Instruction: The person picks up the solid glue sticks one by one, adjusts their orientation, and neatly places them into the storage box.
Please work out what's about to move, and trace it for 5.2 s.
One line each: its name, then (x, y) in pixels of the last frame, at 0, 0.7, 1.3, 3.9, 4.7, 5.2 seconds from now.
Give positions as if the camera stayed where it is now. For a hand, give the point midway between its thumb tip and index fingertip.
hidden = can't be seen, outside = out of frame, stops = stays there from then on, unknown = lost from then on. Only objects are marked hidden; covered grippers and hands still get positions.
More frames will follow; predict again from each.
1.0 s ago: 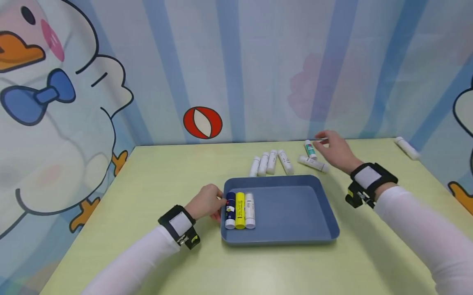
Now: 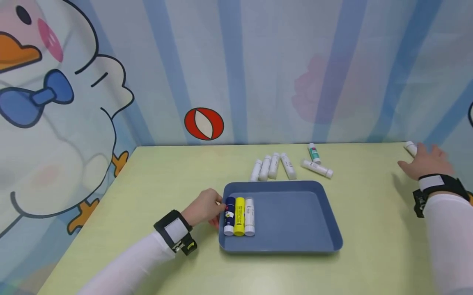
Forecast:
white glue stick with barcode: (415, 152) (415, 152) (413, 150) (403, 165) (363, 152) (328, 157)
left hand: (227, 202) (227, 202) (227, 203) (228, 204) (227, 198) (233, 168)
right hand: (398, 153) (403, 155) (402, 155) (397, 173) (359, 158) (327, 160)

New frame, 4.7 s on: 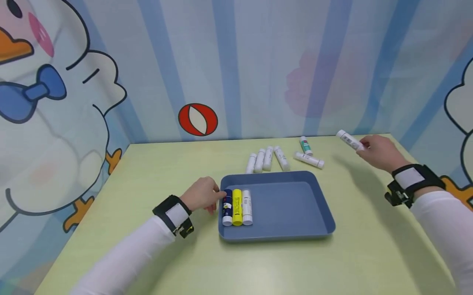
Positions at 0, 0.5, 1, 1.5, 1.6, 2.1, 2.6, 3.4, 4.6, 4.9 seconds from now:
white glue stick with barcode: (352, 142) (320, 147) (287, 168) (269, 177) (269, 177) (267, 167) (264, 165) (266, 183) (257, 209) (257, 208)
left hand: (224, 192) (230, 162) (251, 163) (255, 177) (255, 177) (253, 177) (255, 176) (225, 181) (225, 192) (224, 191)
right hand: (347, 149) (319, 152) (289, 169) (274, 177) (273, 177) (271, 161) (268, 155) (264, 166) (250, 192) (251, 191)

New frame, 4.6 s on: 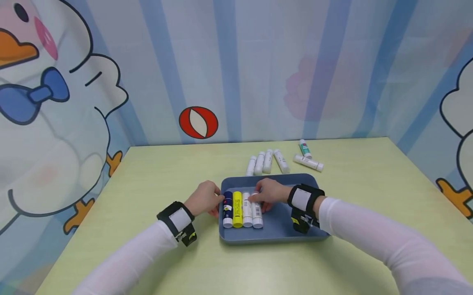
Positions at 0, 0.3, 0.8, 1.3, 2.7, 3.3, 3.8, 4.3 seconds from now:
white glue stick: (309, 162) (309, 162) (309, 162) (309, 162) (307, 164) (307, 165) (302, 148) (284, 169)
right hand: (251, 194) (251, 193) (264, 163) (288, 147) (297, 162) (297, 162) (295, 149) (276, 165)

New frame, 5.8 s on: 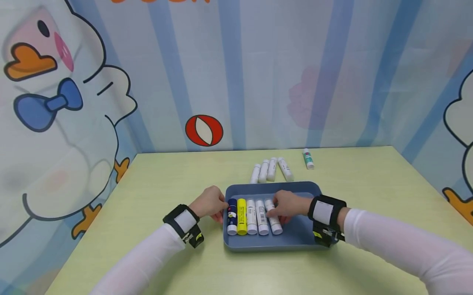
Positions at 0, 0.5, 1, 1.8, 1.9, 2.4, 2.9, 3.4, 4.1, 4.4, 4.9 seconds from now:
teal and white glue stick: (308, 159) (308, 159) (308, 159) (308, 159) (308, 159) (309, 158) (310, 157) (311, 151) (303, 156) (309, 175) (312, 196)
right hand: (267, 210) (265, 209) (270, 177) (312, 149) (310, 148) (303, 153) (307, 161) (309, 156) (302, 161) (307, 178) (311, 197)

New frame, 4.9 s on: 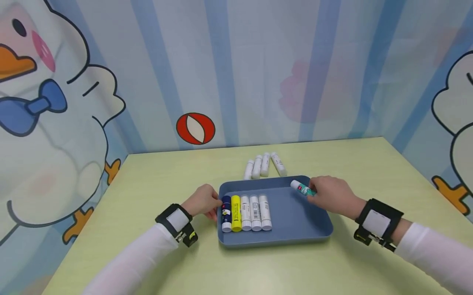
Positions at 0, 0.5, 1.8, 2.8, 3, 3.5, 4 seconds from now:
teal and white glue stick: (305, 190) (304, 199) (311, 208) stops
right hand: (304, 192) (302, 197) (303, 202) (283, 147) (282, 148) (274, 162) unknown

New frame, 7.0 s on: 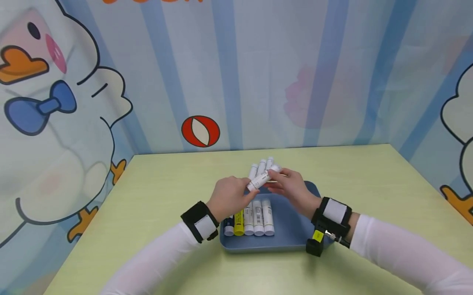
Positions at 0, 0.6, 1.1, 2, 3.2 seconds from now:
white glue stick: (264, 178) (275, 172) (291, 180) (304, 213) (307, 213)
left hand: (252, 189) (241, 187) (224, 198) (226, 208) (226, 208)
right hand: (266, 170) (275, 161) (286, 165) (291, 196) (316, 196)

